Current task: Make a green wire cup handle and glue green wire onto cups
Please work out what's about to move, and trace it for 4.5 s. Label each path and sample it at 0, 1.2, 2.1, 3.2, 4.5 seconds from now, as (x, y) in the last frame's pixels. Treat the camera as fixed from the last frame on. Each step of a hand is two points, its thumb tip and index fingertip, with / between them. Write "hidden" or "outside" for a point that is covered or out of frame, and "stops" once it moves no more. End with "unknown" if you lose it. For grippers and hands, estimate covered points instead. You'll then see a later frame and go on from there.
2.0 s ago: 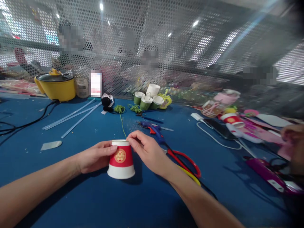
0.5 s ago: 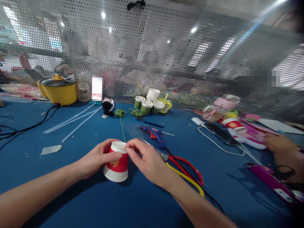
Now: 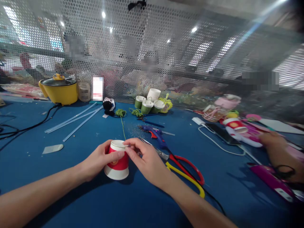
red and white paper cup: (117, 161) (113, 151) (112, 147) stops
blue hot glue gun: (155, 132) (155, 132) (150, 144) (143, 148) (148, 145)
left hand: (124, 151)/(123, 146) (121, 148)/(118, 140) (120, 144)/(118, 137) stops
right hand: (127, 148)/(123, 147) (159, 130)/(159, 132) (141, 150)/(142, 156) (138, 156)/(133, 154) (141, 152)/(140, 154)

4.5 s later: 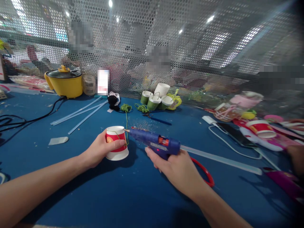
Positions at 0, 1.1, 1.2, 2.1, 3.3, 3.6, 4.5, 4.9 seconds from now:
right hand: (148, 149)/(147, 152) (146, 155)/(141, 156) (147, 158)/(139, 156) (152, 158)/(145, 152) (148, 159)/(139, 155) (149, 162)/(140, 154) (148, 150)/(146, 154) (149, 150)/(147, 149)

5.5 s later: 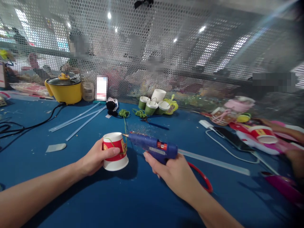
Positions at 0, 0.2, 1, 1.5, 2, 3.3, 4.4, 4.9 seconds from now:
red and white paper cup: (115, 152) (115, 151) (114, 150) (115, 154) (117, 159) (118, 162) stops
green wire: (125, 129) (125, 129) (123, 130) (124, 130) (131, 132) (132, 133) stops
blue hot glue gun: (154, 146) (156, 143) (158, 133) (159, 137) stops
left hand: (121, 149)/(124, 141) (121, 149)/(123, 140) (121, 147)/(121, 139) (124, 151)/(123, 145) (124, 157)/(123, 145) (126, 162)/(125, 148) stops
right hand: (145, 154)/(147, 161) (145, 150)/(148, 158) (157, 135)/(160, 139) (123, 154)/(126, 159) (134, 148)/(135, 152) (137, 149)/(138, 153) (135, 150)/(135, 155) (136, 151)/(136, 155)

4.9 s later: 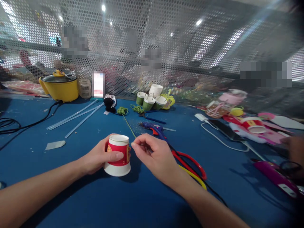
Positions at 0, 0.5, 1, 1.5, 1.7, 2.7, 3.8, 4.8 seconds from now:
green wire: (130, 128) (130, 128) (128, 128) (127, 127) (127, 127) (124, 126) stops
left hand: (124, 155)/(125, 142) (123, 154)/(124, 142) (124, 158)/(125, 145) (124, 159)/(127, 144) (123, 159)/(127, 144) (121, 152)/(119, 137) (120, 150)/(120, 140) (120, 151)/(123, 141)
right hand: (134, 144)/(135, 148) (134, 145)/(135, 150) (134, 143)/(134, 147) (133, 143)/(129, 142) (131, 143)/(126, 144) (131, 139)/(128, 141) stops

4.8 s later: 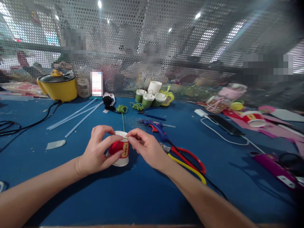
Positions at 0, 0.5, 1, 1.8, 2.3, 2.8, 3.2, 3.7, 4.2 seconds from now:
red and white paper cup: (119, 149) (119, 149) (117, 148) (115, 149) (115, 149) (117, 143) (113, 140) (112, 141) (112, 139)
green wire: (123, 124) (124, 124) (124, 124) (122, 125) (122, 125) (125, 122) (125, 123) (118, 120) (119, 120)
blue hot glue gun: (156, 126) (156, 126) (156, 126) (156, 126) (156, 126) (156, 126) (156, 126) (155, 125) (164, 110)
left hand: (119, 148)/(122, 139) (122, 149)/(118, 128) (124, 147)/(120, 129) (119, 140)/(122, 134) (119, 140)/(122, 132) (121, 136)/(119, 125) (120, 136)/(118, 129) (121, 140)/(117, 130) (120, 136)/(116, 128)
right hand: (129, 138)/(127, 140) (129, 138)/(126, 139) (128, 139)/(125, 140) (127, 141)/(123, 142) (127, 141)/(123, 142) (130, 137)/(127, 134) (127, 143)/(123, 142) (157, 122)/(159, 123) (158, 120)/(160, 119)

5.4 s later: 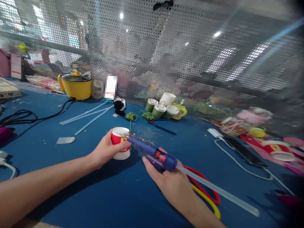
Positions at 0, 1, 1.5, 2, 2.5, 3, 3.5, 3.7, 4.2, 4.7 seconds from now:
right hand: (148, 156)/(143, 159) (151, 160)/(144, 160) (155, 163)/(142, 160) unknown

